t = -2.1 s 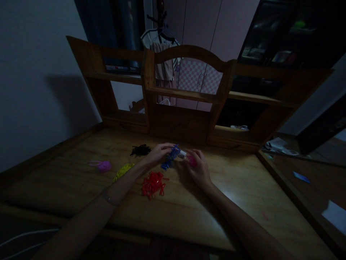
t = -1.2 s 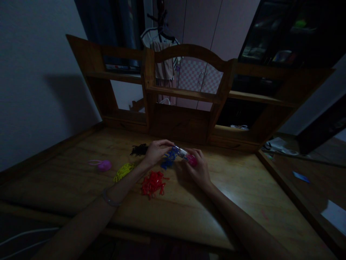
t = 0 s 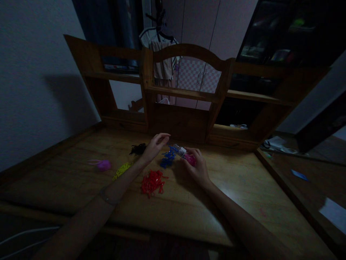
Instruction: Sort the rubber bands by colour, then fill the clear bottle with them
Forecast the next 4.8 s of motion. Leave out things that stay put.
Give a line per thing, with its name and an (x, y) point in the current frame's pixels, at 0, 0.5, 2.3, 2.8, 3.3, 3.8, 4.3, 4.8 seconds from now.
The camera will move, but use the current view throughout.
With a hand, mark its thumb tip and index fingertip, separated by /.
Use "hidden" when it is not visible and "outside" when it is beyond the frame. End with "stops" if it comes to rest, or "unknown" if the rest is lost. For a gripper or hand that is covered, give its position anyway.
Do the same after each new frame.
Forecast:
clear bottle: (186, 155) (186, 153) (191, 155) (191, 157) (190, 157) (190, 157) (190, 156) (193, 152)
right hand: (185, 159)/(185, 150) (185, 158)/(185, 149) (195, 155)/(191, 150) (194, 156)/(189, 150) (194, 156)/(190, 151) (192, 156)/(189, 150) (192, 157)/(189, 150) (197, 157)/(193, 147)

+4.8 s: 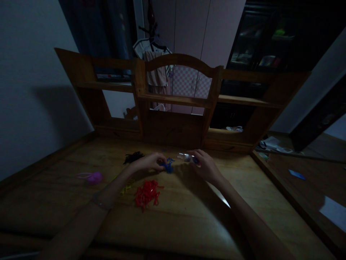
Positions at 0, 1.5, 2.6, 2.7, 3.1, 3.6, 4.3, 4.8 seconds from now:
clear bottle: (188, 158) (180, 162) (181, 163) (181, 163) (182, 163) (182, 164) (192, 153) (190, 154)
blue rubber bands: (167, 165) (170, 159) (177, 161) (177, 161) (178, 162) (180, 164) (194, 158) (192, 160)
left hand: (165, 169)/(167, 168) (169, 155)/(170, 152) (179, 157)/(184, 138) (178, 156)/(183, 136) (178, 154)/(184, 140) (179, 157)/(190, 147) (172, 160)/(174, 162) (176, 180)/(178, 171)
right hand: (192, 163)/(188, 154) (180, 168)/(178, 157) (176, 169)/(177, 158) (176, 169)/(177, 157) (177, 168)/(178, 157) (177, 169)/(177, 157) (189, 158)/(192, 151) (188, 159)/(190, 151)

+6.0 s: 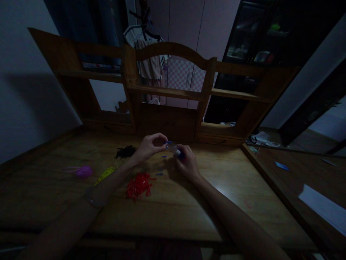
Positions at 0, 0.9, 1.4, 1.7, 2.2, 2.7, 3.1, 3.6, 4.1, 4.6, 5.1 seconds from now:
clear bottle: (176, 151) (176, 153) (175, 153) (175, 153) (178, 149) (180, 149) (179, 150) (179, 150) (175, 152) (175, 153) (183, 153)
left hand: (169, 146)/(168, 142) (170, 147)/(170, 146) (169, 146)/(172, 143) (159, 136)/(164, 136) (162, 146)/(161, 147) (164, 154)/(163, 155) (162, 173)/(160, 176) (165, 161)/(166, 161) (164, 148)/(164, 148) (166, 148)/(166, 145) (139, 165)/(143, 159)

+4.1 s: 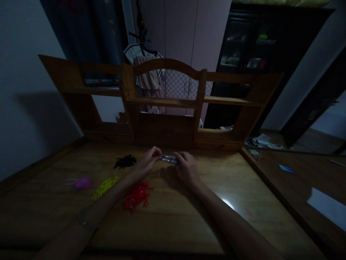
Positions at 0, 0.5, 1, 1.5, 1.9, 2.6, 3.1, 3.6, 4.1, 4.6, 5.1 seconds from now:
clear bottle: (172, 160) (172, 161) (180, 161) (164, 189) (160, 190) (157, 181) (158, 180) (159, 179) (158, 179) (159, 179) (162, 175)
blue rubber bands: (176, 160) (175, 163) (179, 165) (171, 187) (167, 189) (163, 183) (163, 182) (165, 180) (163, 181) (165, 180) (167, 178)
red rubber bands: (137, 196) (137, 196) (137, 196) (137, 196) (140, 194) (139, 178) (144, 176) (146, 175) (145, 176) (146, 179) (140, 193)
left hand: (161, 156)/(161, 156) (162, 156)/(163, 153) (136, 174)/(140, 168) (135, 212)/(136, 181) (141, 199)/(144, 190) (134, 180)/(138, 174) (140, 173)/(141, 170) (142, 176)/(146, 174) (144, 172)/(141, 156) (145, 174)/(144, 169) (136, 178)/(136, 173)
right hand: (179, 165)/(173, 153) (173, 167)/(171, 155) (178, 163)/(177, 156) (171, 194)/(160, 186) (167, 195)/(154, 185) (157, 188)/(153, 174) (158, 187)/(154, 173) (158, 186)/(155, 172) (156, 188)/(154, 173) (157, 186)/(155, 172) (162, 182)/(158, 169)

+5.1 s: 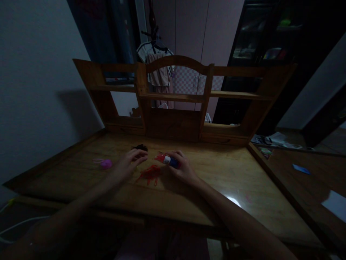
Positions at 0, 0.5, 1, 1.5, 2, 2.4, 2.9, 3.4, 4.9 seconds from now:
clear bottle: (169, 160) (176, 157) (175, 158) (174, 160) (171, 161) (172, 159) (172, 158) (171, 157) (181, 155)
blue rubber bands: (174, 162) (181, 159) (180, 160) (179, 162) (176, 163) (177, 161) (177, 161) (171, 164) (180, 159)
red rubber bands: (151, 173) (153, 172) (155, 171) (153, 163) (160, 160) (163, 155) (164, 155) (170, 151) (180, 149)
left hand: (148, 160)/(148, 157) (156, 183)/(158, 161) (155, 175)/(159, 172) (155, 163)/(156, 161) (159, 159)/(160, 157) (161, 155)/(161, 153) (163, 151)/(162, 146) (162, 139)/(164, 138) (153, 171)/(155, 170)
right hand: (169, 166)/(166, 155) (177, 162)/(173, 153) (176, 163)/(172, 154) (175, 165)/(171, 154) (172, 166)/(168, 155) (173, 165)/(169, 154) (171, 165)/(169, 154) (172, 161)/(172, 152) (182, 154)/(179, 149)

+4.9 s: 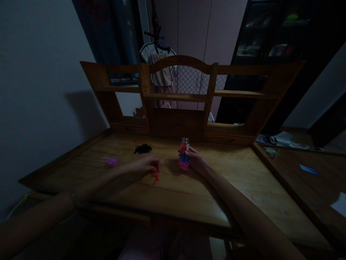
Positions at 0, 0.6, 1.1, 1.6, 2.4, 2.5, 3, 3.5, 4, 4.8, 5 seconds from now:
red rubber bands: (184, 148) (183, 148) (182, 149) (182, 150) (181, 150) (181, 150) (181, 150) (181, 150) (177, 151) (174, 151) (173, 150)
left hand: (157, 170)/(159, 169) (150, 172)/(154, 170) (151, 172)/(149, 172) (157, 172)/(155, 172) (156, 174)/(157, 174) unknown
right hand: (186, 153)/(183, 148) (185, 154)/(182, 149) (184, 155)/(182, 149) (184, 155)/(182, 149) (184, 156)/(181, 150) (184, 156)/(181, 150) (184, 156)/(181, 150) (183, 156)/(181, 150) (182, 157)/(179, 146) (177, 160)/(176, 149) (177, 160)/(177, 149)

